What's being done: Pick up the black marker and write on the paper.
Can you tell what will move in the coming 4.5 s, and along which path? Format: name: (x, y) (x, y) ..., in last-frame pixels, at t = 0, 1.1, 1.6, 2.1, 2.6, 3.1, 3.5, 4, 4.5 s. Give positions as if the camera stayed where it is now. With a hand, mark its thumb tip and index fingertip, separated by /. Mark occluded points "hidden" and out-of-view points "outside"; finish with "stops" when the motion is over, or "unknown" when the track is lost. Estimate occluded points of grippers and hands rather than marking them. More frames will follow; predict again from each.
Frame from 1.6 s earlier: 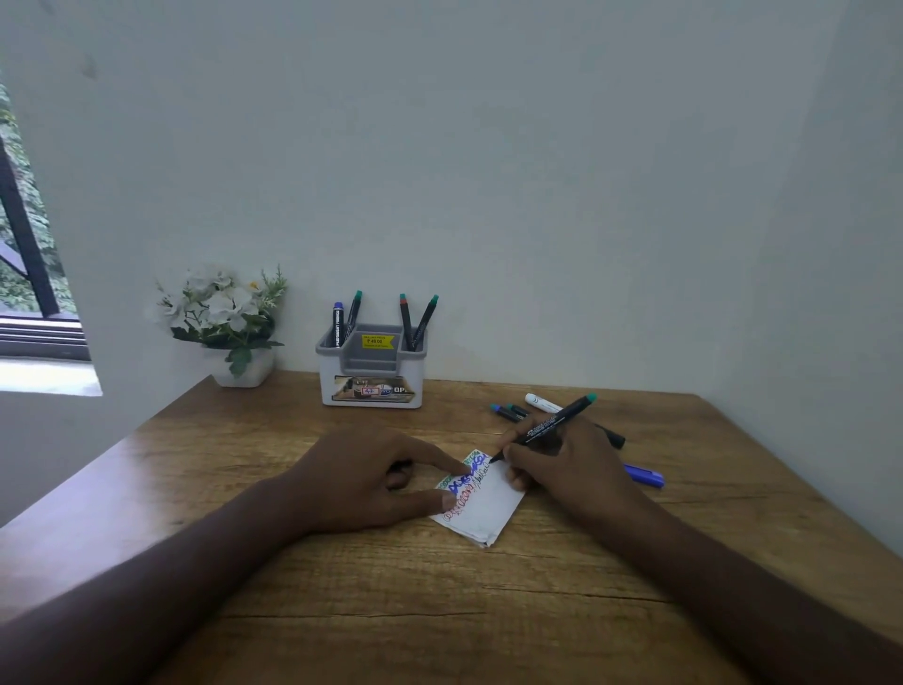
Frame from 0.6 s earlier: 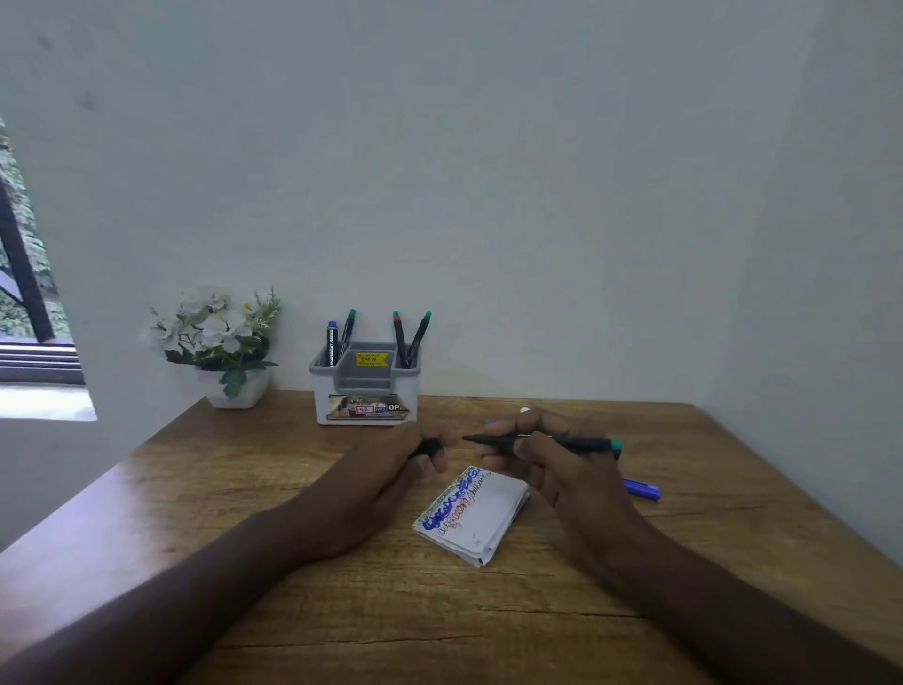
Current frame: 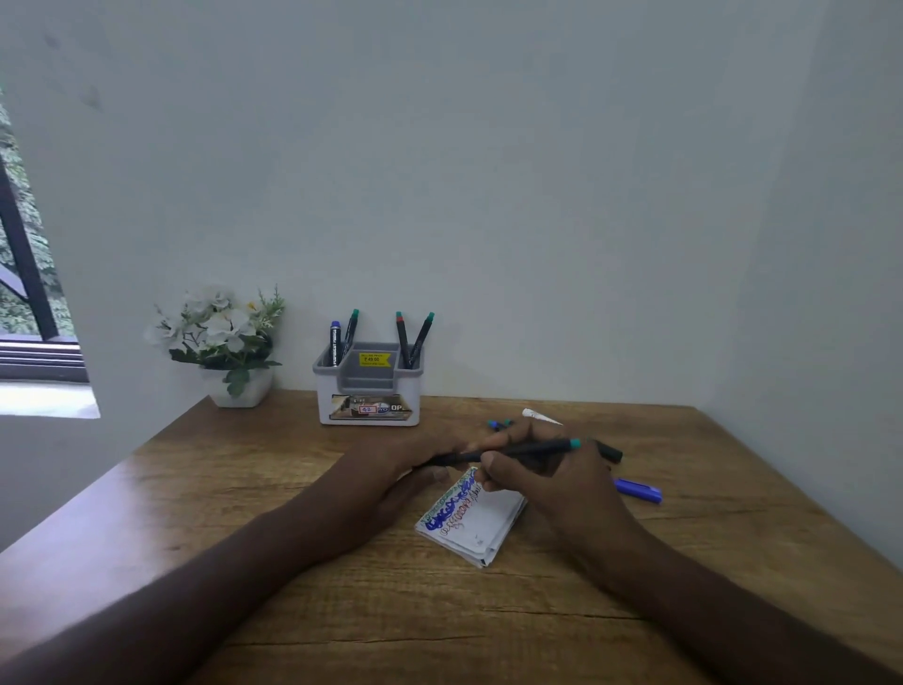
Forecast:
black marker with green end: (515, 452) (382, 295) (397, 341) stops
black marker with blue band: (621, 486) (621, 486) (621, 486) (572, 467) (553, 415) (501, 447) (506, 448) (531, 420) (524, 488)
black marker cap: (443, 459) (406, 346) hidden hidden hidden hidden hidden hidden hidden
blue marker cap: (641, 491) (641, 491) (641, 491) (584, 483) (523, 474) (460, 465) (442, 462) (419, 457) (414, 484)
left hand: (442, 468)/(469, 439) (402, 320)/(397, 319) (419, 344)/(402, 335) (467, 477)/(467, 457) (454, 466)/(467, 455) (459, 465)/(489, 462) (467, 458)/(478, 488) (449, 445)/(464, 458) (454, 514)/(460, 473)
right hand: (492, 460)/(491, 451) (479, 444)/(485, 434) (493, 443)/(492, 438) (559, 458)/(559, 462) (541, 414)/(547, 413) (479, 454)/(473, 449) (486, 452)/(466, 463) (520, 417)/(495, 431) (486, 524)/(476, 518)

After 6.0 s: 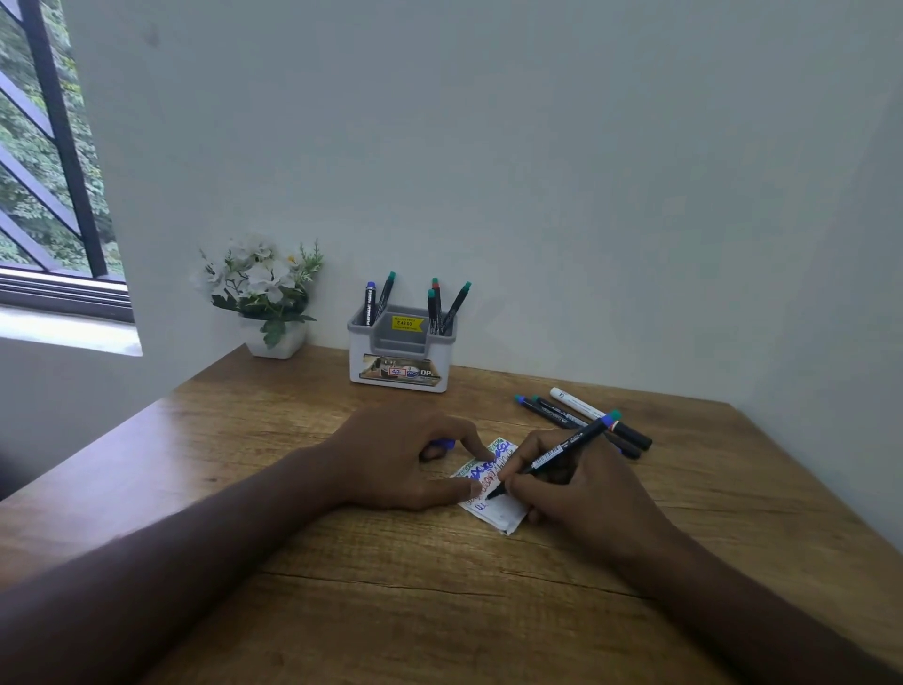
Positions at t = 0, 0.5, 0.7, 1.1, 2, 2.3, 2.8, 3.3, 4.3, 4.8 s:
black marker with blue band: (556, 453) (556, 454) (556, 454) (556, 453) (562, 445) (563, 444) (557, 439) (559, 437) (599, 405) (559, 414)
blue marker cap: (442, 446) (442, 445) (444, 445) (442, 446) (442, 446) (443, 445) (441, 446) (442, 445) (456, 424) (467, 421)
left hand: (481, 481)/(486, 444) (480, 481)/(485, 444) (481, 480)/(486, 444) (481, 480)/(486, 443) (481, 480)/(488, 445) (479, 480)/(486, 443) (479, 481)/(486, 445) (481, 482)/(488, 445) (468, 445)/(484, 422) (475, 426)/(475, 434)
right hand: (504, 475)/(502, 477) (502, 474)/(502, 476) (501, 475)/(503, 474) (504, 473)/(506, 476) (510, 465)/(510, 470) (509, 464)/(512, 468) (508, 458)/(529, 455) (513, 459)/(516, 449) (550, 420)/(549, 414) (545, 417)/(535, 406)

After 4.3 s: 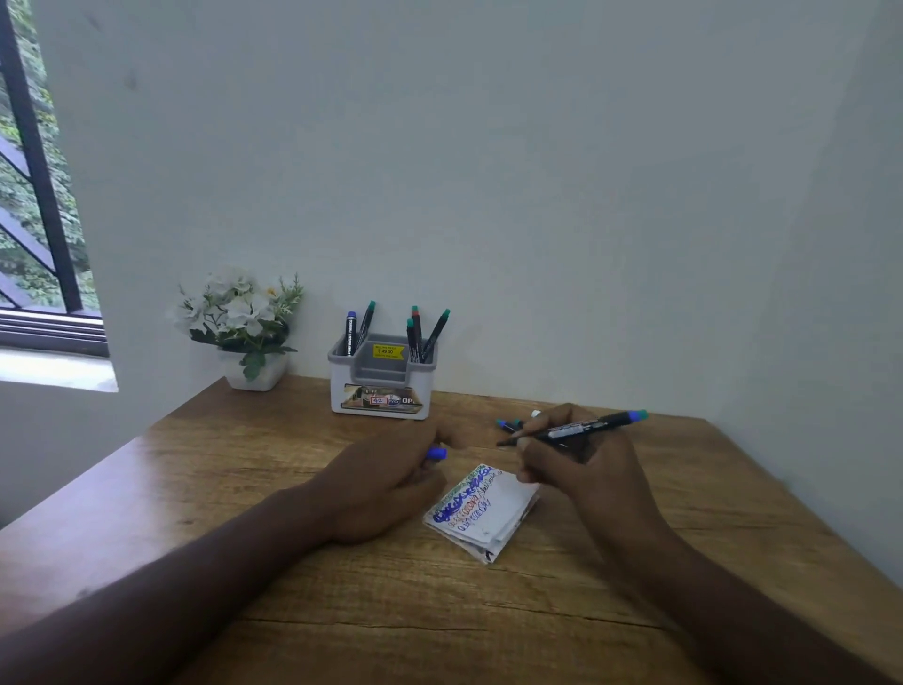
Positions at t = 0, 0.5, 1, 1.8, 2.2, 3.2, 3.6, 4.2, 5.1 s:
black marker with blue band: (574, 429) (536, 440) (519, 450) (484, 413) (358, 282) (356, 332) stops
black marker with blue band: (506, 427) (506, 427) (506, 427) (506, 427) (506, 427) (506, 427) (533, 434) (560, 442) (534, 439)
blue marker cap: (436, 453) (447, 449) (465, 464) (453, 438) (372, 330) hidden hidden hidden hidden
blue marker cap: hidden hidden hidden hidden (598, 469) (598, 469) (587, 466) (572, 463) (467, 466)
left hand: (449, 474)/(464, 450) (455, 454)/(456, 462) (466, 474)/(469, 460) (463, 447)/(477, 423) (372, 304)/(368, 302) (397, 351)/(390, 341) (485, 491)/(498, 472) (454, 446)/(457, 445) (487, 468)/(495, 460)
right hand: (528, 446)/(527, 440) (523, 443)/(513, 433) (485, 462)/(494, 454) (475, 462)/(491, 417) (489, 461)/(494, 438) (492, 463)/(489, 463) (517, 437)/(516, 429) (554, 452)/(555, 450) (488, 463)/(493, 447)

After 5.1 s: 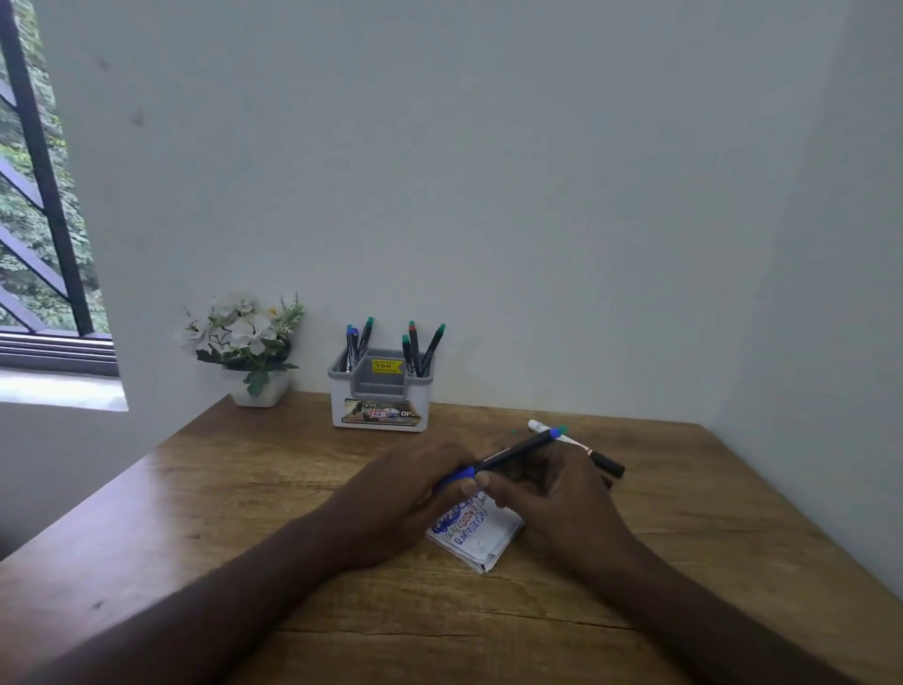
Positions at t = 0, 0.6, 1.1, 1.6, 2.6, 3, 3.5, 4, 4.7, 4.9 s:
black marker with blue band: (508, 453) (505, 459) (529, 428) (546, 448) (551, 477) (549, 479) (554, 475) (548, 477) (558, 474) (557, 474)
blue marker cap: (460, 477) (449, 475) (439, 473) (438, 487) stops
left hand: (479, 479)/(488, 471) (479, 474)/(485, 493) (492, 501)/(481, 456) (484, 532)/(482, 474) stops
right hand: (481, 474)/(486, 458) (481, 469)/(468, 477) (519, 427)/(499, 436) (514, 473)/(502, 477) (502, 493)/(500, 496) (502, 494)/(499, 494) (507, 492)/(503, 494) (505, 489)/(499, 488) (509, 488)/(509, 489) (511, 486)/(509, 486)

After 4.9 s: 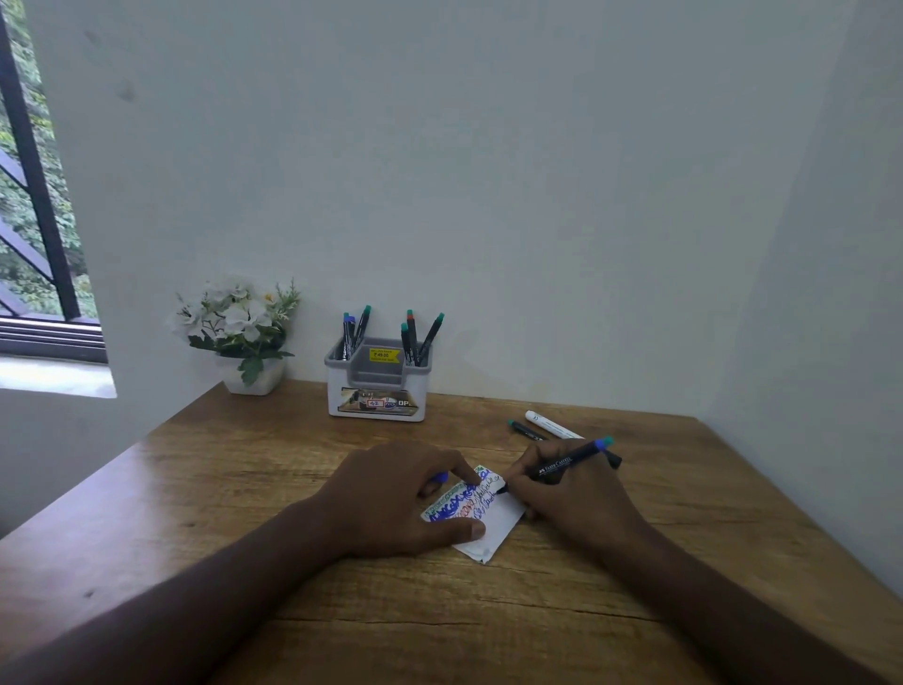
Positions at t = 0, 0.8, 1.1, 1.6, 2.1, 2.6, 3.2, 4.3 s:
black marker with blue band: (557, 465) (560, 462) (563, 461) (562, 458) (568, 445) (546, 443) (519, 445) (333, 277)
blue marker cap: (439, 479) (439, 479) (439, 478) (439, 479) (444, 438) (459, 450) (469, 453) (353, 325)
left hand: (486, 521)/(480, 467) (485, 523)/(479, 470) (486, 523)/(482, 471) (486, 523)/(480, 470) (445, 446)/(456, 453) (462, 455)/(467, 458) (464, 466)/(480, 445) (343, 292)/(331, 297)
right hand: (510, 476)/(509, 476) (515, 472)/(511, 475) (516, 470)/(512, 475) (518, 464)/(516, 470) (534, 441)/(515, 436) (524, 440)/(517, 437) (488, 455)/(499, 442) (499, 447)/(494, 456)

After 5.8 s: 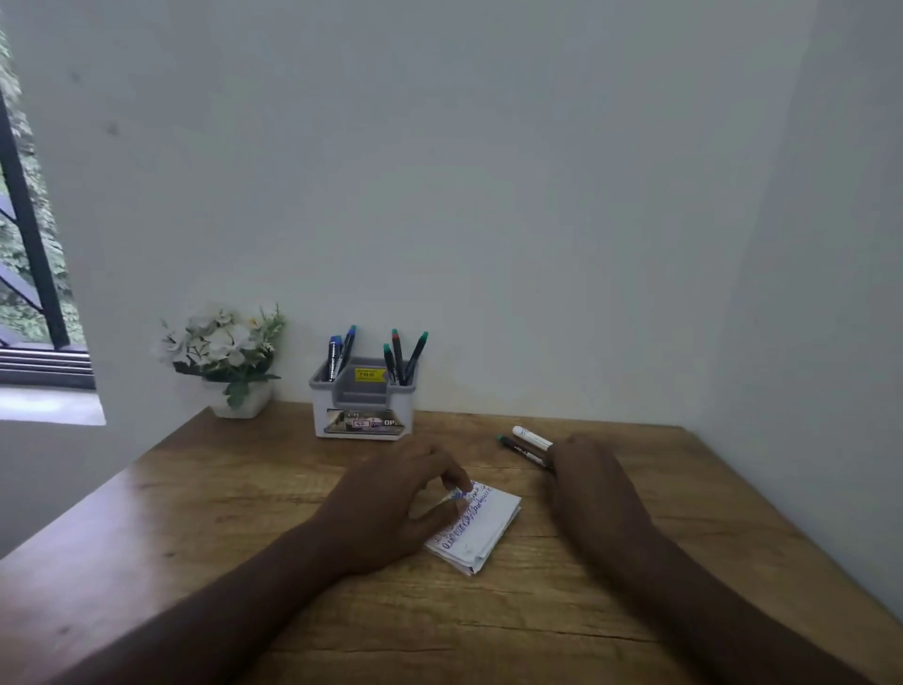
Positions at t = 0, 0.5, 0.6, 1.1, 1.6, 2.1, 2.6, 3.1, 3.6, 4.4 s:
black marker with green end: (536, 459) (538, 415) (523, 442) (494, 459) (498, 451) (538, 445) (518, 492) (518, 497) (518, 493) (522, 489)
black marker cap: hidden (504, 449) (474, 461) (459, 466) (442, 471) (409, 498) stops
left hand: (467, 502)/(467, 485) (457, 468)/(466, 453) (458, 464)/(468, 440) (464, 475)/(473, 475) (462, 471)/(465, 459) (457, 519)/(469, 491) (456, 520)/(460, 486) stops
right hand: (560, 462)/(548, 463) (518, 431)/(525, 419) (493, 452)/(502, 441) (476, 462)/(466, 465) (484, 453)/(465, 455) (494, 460)/(489, 455) (471, 519)/(473, 522) (467, 520)/(469, 524) (466, 518)/(468, 520) (470, 513)/(473, 520)

